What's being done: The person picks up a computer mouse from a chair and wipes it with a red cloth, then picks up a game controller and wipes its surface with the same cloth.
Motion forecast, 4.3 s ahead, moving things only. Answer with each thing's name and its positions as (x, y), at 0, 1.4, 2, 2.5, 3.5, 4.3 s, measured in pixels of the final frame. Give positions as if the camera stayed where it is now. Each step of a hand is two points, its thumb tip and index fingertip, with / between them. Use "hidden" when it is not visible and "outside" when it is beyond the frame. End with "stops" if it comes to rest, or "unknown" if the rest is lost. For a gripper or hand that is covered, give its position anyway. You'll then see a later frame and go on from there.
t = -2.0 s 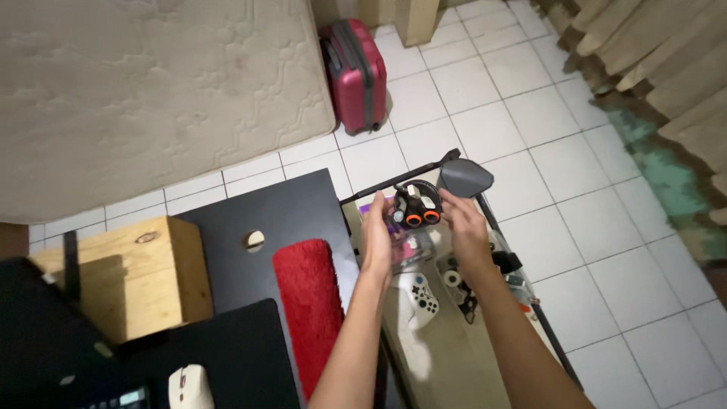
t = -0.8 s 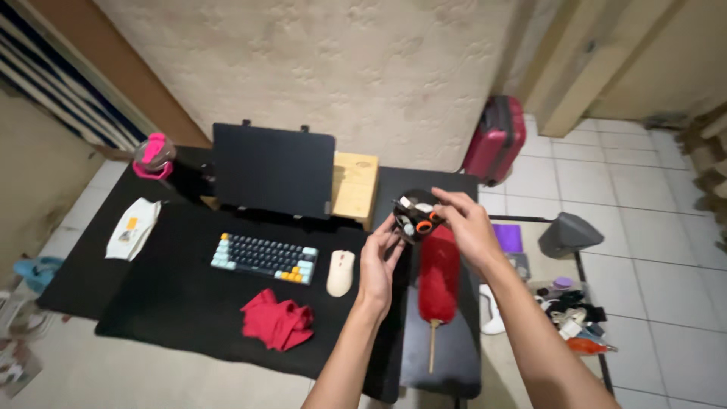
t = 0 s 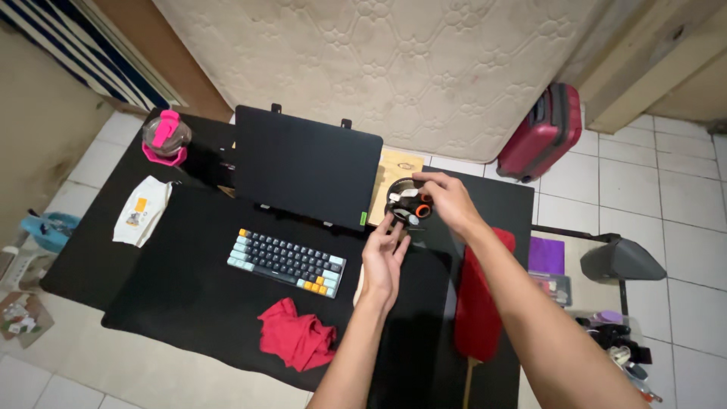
black mesh pen holder with scissors: (409, 201) (405, 197) (386, 199) stops
red fluffy duster with wooden handle: (477, 304) (477, 304) (477, 304) (477, 304) (474, 286) outside
left hand: (386, 235)/(390, 214) (386, 226)/(385, 209) (474, 249)/(473, 232) (514, 298)/(507, 282) (463, 389)/(461, 383) outside
right hand: (426, 189)/(414, 179) (436, 187)/(427, 185) (561, 238)/(549, 220) (572, 326)/(571, 311) (464, 377)/(463, 371) outside

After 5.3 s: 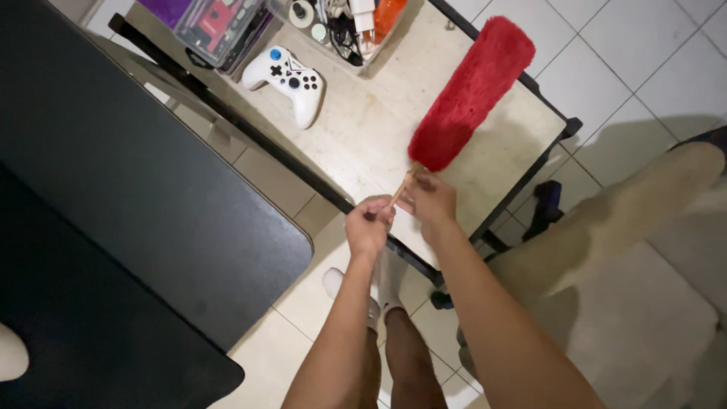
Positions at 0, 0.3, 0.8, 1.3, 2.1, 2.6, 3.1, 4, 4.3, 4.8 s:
red fluffy duster with wooden handle: (470, 94) (465, 102) (457, 77) stops
white game controller: (289, 80) (289, 80) (289, 80) (289, 80) (289, 80) (303, 85) (279, 54) outside outside outside
left hand: (389, 208)/(388, 201) (385, 214)/(380, 204) (364, 197)/(359, 176) (123, 156)/(139, 129) (273, 74)/(263, 83) (265, 63)/(268, 70) (212, 28)/(217, 32) unknown
right hand: (408, 179)/(408, 177) (408, 191)/(411, 182) (400, 194)/(401, 182) (225, 167)/(253, 137) (290, 63)/(291, 53) (280, 56)/(285, 43) (233, 24)/outside unknown

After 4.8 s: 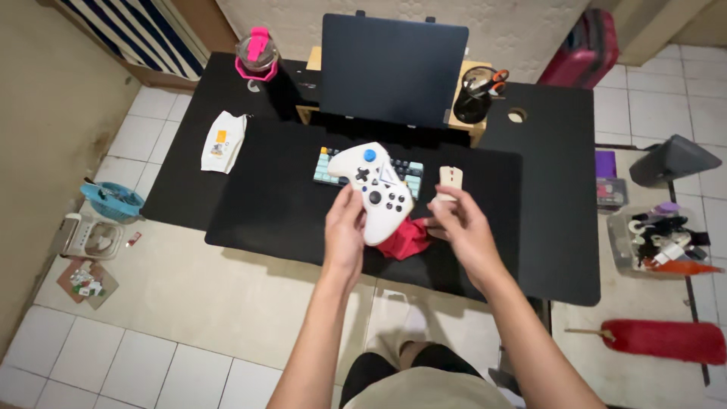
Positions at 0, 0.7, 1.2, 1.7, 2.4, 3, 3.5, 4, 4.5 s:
white game controller: (376, 186) (365, 187) (367, 146) (362, 106) (361, 100) (360, 101) (381, 109) (383, 115) (386, 117)
red cloth: (406, 240) (407, 239) (427, 165) (387, 162) (383, 154) (445, 135) (414, 131) (416, 118) (422, 125)
left hand: (356, 192)/(366, 179) (344, 181)/(352, 173) (328, 122)/(346, 126) (339, 134)/(355, 118) (336, 126)/(349, 104) (315, 97)/(329, 82) (350, 108)/(360, 96) (352, 119)/(365, 113) (357, 122)/(370, 115)
right hand: (437, 207)/(436, 191) (412, 220)/(415, 220) (448, 134)/(439, 140) (371, 114)/(384, 101) (355, 115)/(374, 76) (471, 93)/(470, 81) (387, 82)/(403, 71) (374, 71)/(396, 64) (368, 70)/(389, 72)

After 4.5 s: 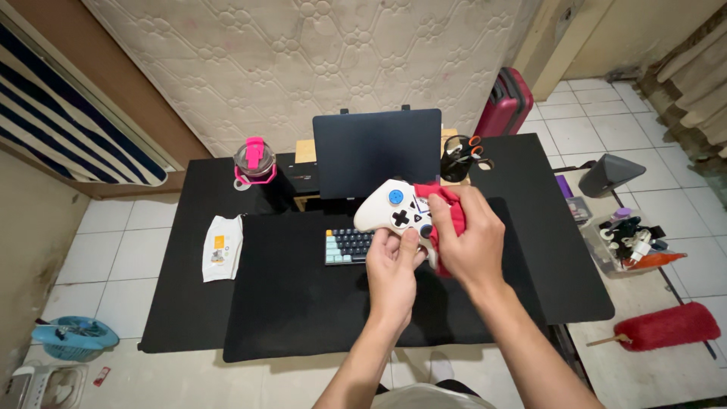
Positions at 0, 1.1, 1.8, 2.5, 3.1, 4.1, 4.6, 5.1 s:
white game controller: (404, 211) (401, 229) (401, 251) (424, 266) (427, 266) (426, 223) (425, 220) (414, 229)
red cloth: (444, 214) (435, 262) (383, 214) (405, 214) (408, 214) (454, 199) (478, 192) (454, 193)
left hand: (410, 229)/(413, 220) (384, 216)/(401, 216) (409, 252)/(400, 227) (436, 267)/(410, 250) (441, 270)/(415, 252) (368, 217)/(407, 215) (386, 213)/(412, 227) (385, 213)/(416, 221)
right hand: (433, 196)/(440, 191) (435, 220)/(435, 229) (399, 208)/(386, 194) (400, 197)/(409, 205) (405, 198)/(414, 205) (464, 181)/(456, 197) (481, 183)/(490, 180) (438, 222)/(434, 199)

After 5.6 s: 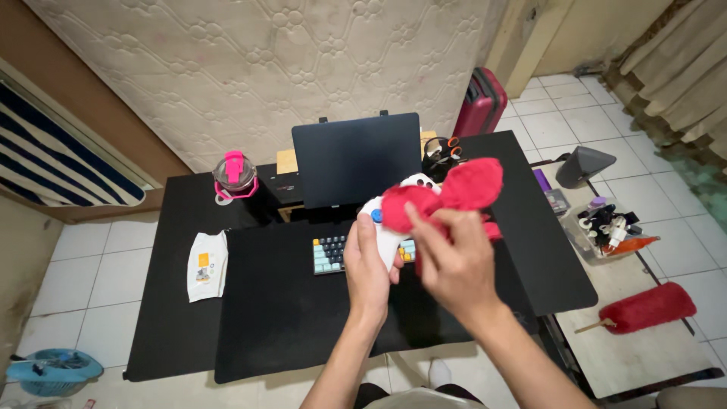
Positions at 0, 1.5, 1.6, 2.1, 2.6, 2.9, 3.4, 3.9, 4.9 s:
white game controller: (387, 223) (407, 211) (397, 218) (390, 245) (392, 263) (395, 264) (400, 264) (397, 262) (406, 254)
red cloth: (445, 197) (436, 218) (415, 228) (453, 200) (427, 222) (429, 225) (432, 220) (423, 214) (448, 212)
left hand: (361, 216)/(391, 222) (375, 213)/(398, 210) (375, 211)/(412, 211) (370, 221)/(405, 220) (376, 230)/(412, 234) (378, 229)/(416, 236) (381, 232)/(419, 237) (374, 228)/(411, 229) (384, 222)/(425, 225)
right hand: (416, 234)/(408, 207) (404, 237)/(434, 219) (388, 258)/(424, 239) (460, 198)/(477, 173) (413, 233)/(414, 198) (421, 217)/(418, 199) (422, 211)/(423, 195) (419, 223)/(424, 205) (436, 205)/(452, 202)

